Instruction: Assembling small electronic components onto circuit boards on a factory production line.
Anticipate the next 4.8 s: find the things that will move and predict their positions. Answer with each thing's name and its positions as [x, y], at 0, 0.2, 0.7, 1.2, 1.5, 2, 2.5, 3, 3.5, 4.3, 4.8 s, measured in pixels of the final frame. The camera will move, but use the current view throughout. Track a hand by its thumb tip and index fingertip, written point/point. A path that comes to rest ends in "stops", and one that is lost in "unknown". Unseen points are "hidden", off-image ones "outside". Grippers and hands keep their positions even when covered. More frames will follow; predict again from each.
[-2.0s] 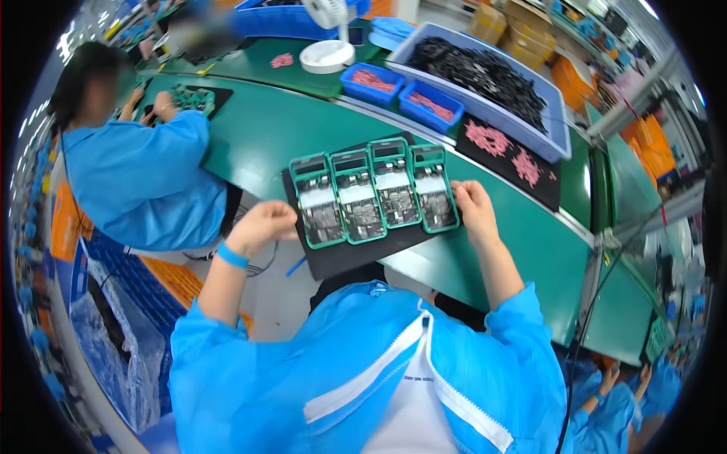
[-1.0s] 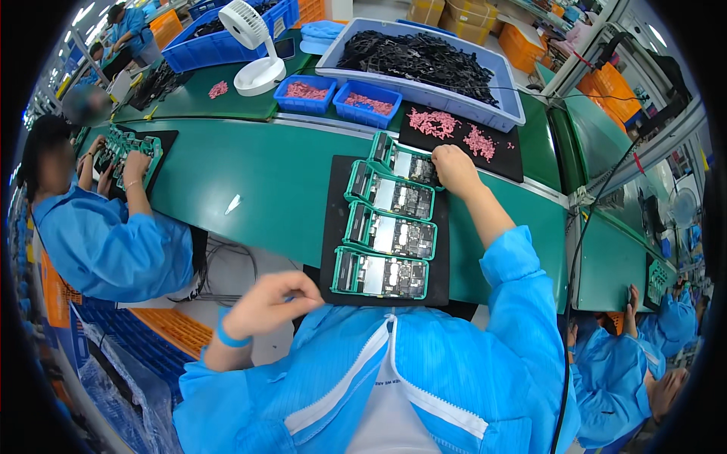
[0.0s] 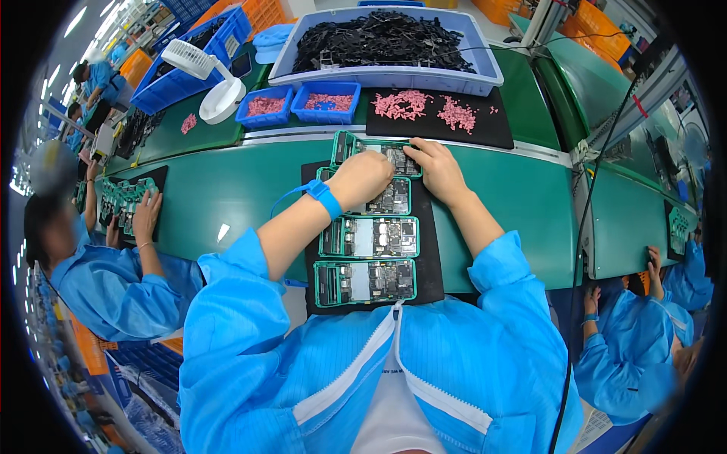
left hand: [386, 179]/[382, 178] [388, 179]/[383, 178] [379, 192]/[378, 191] [333, 192]/[331, 184] [433, 128]/[432, 127] [443, 127]/[440, 127] [441, 129]/[439, 130] [406, 156]/[400, 155] [395, 221]/[391, 218] [392, 230]/[390, 227] [363, 213]/[365, 205]
right hand: [425, 163]/[409, 148] [423, 164]/[407, 148] [422, 164]/[406, 148] [469, 135]/[471, 133] [471, 135]/[470, 133] [471, 137]/[470, 134] [472, 135]/[473, 135] [470, 134]/[472, 136] [424, 197]/[427, 197] stops

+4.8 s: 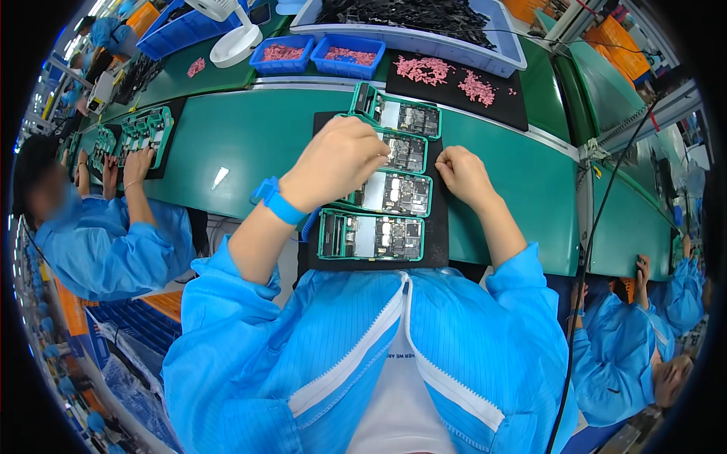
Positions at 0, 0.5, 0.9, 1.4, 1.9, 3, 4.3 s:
left hand: [380, 162]/[384, 155] [371, 203]/[365, 160] [376, 203]/[371, 164] [341, 209]/[345, 166] [412, 78]/[414, 75] [417, 113]/[414, 110] [401, 129]/[417, 122]
right hand: [441, 165]/[444, 165] [431, 198]/[433, 196] [414, 226]/[415, 223] [421, 239]/[412, 225] [452, 97]/[452, 93] [453, 128]/[455, 127] [416, 163]/[416, 159]

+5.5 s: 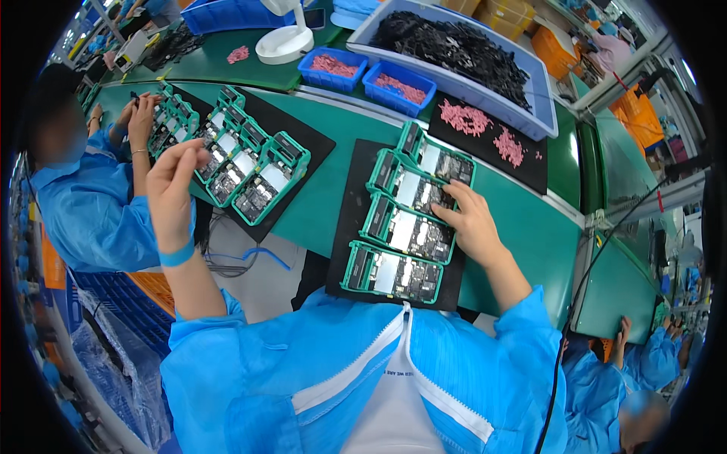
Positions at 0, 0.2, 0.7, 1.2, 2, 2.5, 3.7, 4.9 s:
black tray with four green circuit board housings: [407, 221] [411, 227] [427, 227] [500, 243] [628, 313] stops
black tray with four green circuit board housings: [252, 162] [252, 162] [265, 161] [248, 163] [318, 177] [317, 177] [393, 210] [422, 225]
left hand: [192, 151]/[201, 140] [218, 138]/[217, 132] [228, 130]/[214, 126] [193, 141]/[185, 147] [224, 155]/[217, 164] [226, 156]/[216, 163] [285, 211]/[290, 219] [340, 275]/[352, 290]
right hand: [458, 220]/[440, 206] [485, 198]/[487, 186] [483, 186]/[483, 185] [547, 270]/[548, 271] [536, 222]/[553, 208] [504, 194]/[496, 187] [474, 214]/[471, 206] [492, 215]/[495, 203]

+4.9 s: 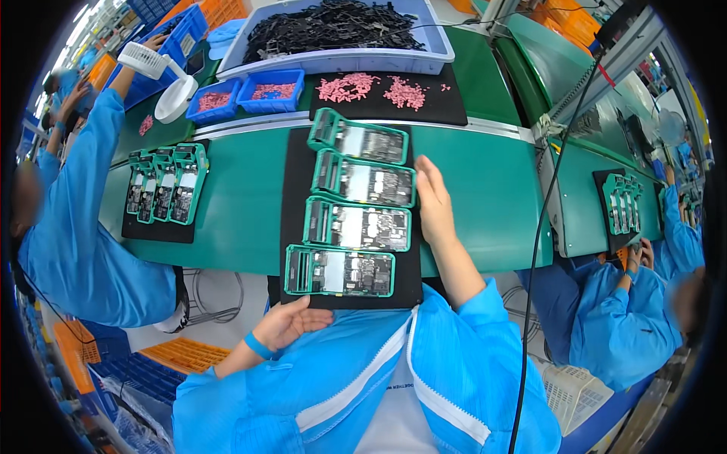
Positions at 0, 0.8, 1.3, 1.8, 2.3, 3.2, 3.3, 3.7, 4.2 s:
black tray with four green circuit board housings: [352, 216] [362, 210] [370, 210] stops
left hand: [302, 292]/[322, 300] [315, 296]/[331, 300] [396, 392]/[436, 383] [440, 130]/[450, 120] [405, 114]/[404, 113] [391, 133]/[387, 132] stops
right hand: [418, 175]/[421, 160] [431, 312]/[419, 309] [433, 120]/[438, 121] [426, 118]/[432, 120] [427, 121]/[432, 122] [429, 131]/[431, 131] [426, 143]/[428, 142] [413, 172]/[414, 171] [415, 174]/[419, 175]

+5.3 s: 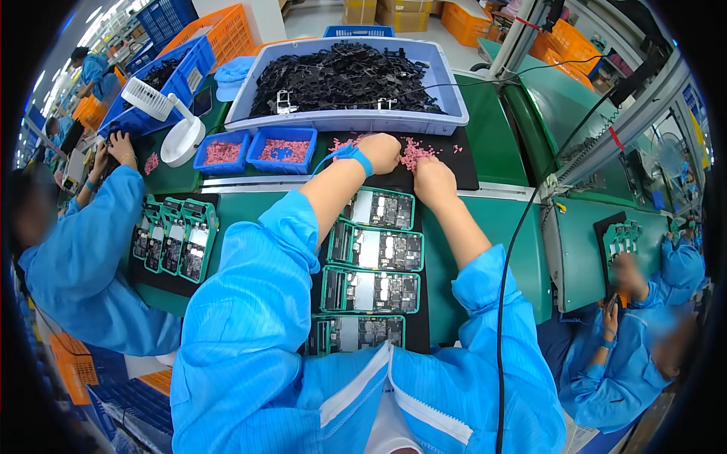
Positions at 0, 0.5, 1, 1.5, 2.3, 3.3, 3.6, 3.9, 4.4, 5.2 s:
left hand: [392, 161]/[391, 159] [400, 223]/[398, 220] [397, 265]/[394, 263] [397, 272]/[395, 270] [391, 278]/[389, 275] [361, 164]/[363, 159] [375, 165]/[375, 158] [374, 161]/[373, 157] [388, 178]/[385, 174] [386, 211]/[388, 208]
right hand: [421, 172]/[422, 171] [435, 251]/[438, 252] [427, 285]/[430, 285] [429, 284]/[431, 283] [392, 318]/[396, 316] [409, 207]/[408, 204] [389, 165]/[392, 163] [392, 159]/[394, 157] [436, 217]/[440, 218] [426, 248]/[429, 246]

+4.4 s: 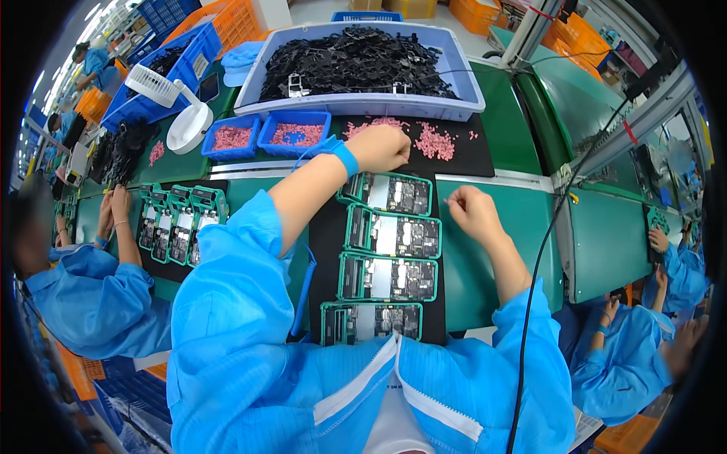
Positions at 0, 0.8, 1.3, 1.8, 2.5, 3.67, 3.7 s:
black tray with four green circuit board housings: [382, 259] [382, 259] [382, 259] [382, 259] [382, 259] [409, 256] [401, 254]
left hand: [403, 163]/[400, 159] [401, 196]/[403, 194] [408, 204]/[404, 199] [390, 201]/[400, 194] [217, 301]/[221, 280] [167, 187]/[156, 186] [156, 201]/[146, 196]
right hand: [452, 203]/[455, 205] [443, 235]/[445, 233] [424, 236]/[427, 234] [425, 238]/[426, 236] [442, 253]/[423, 244] [480, 218]/[482, 210] [477, 219]/[480, 211]

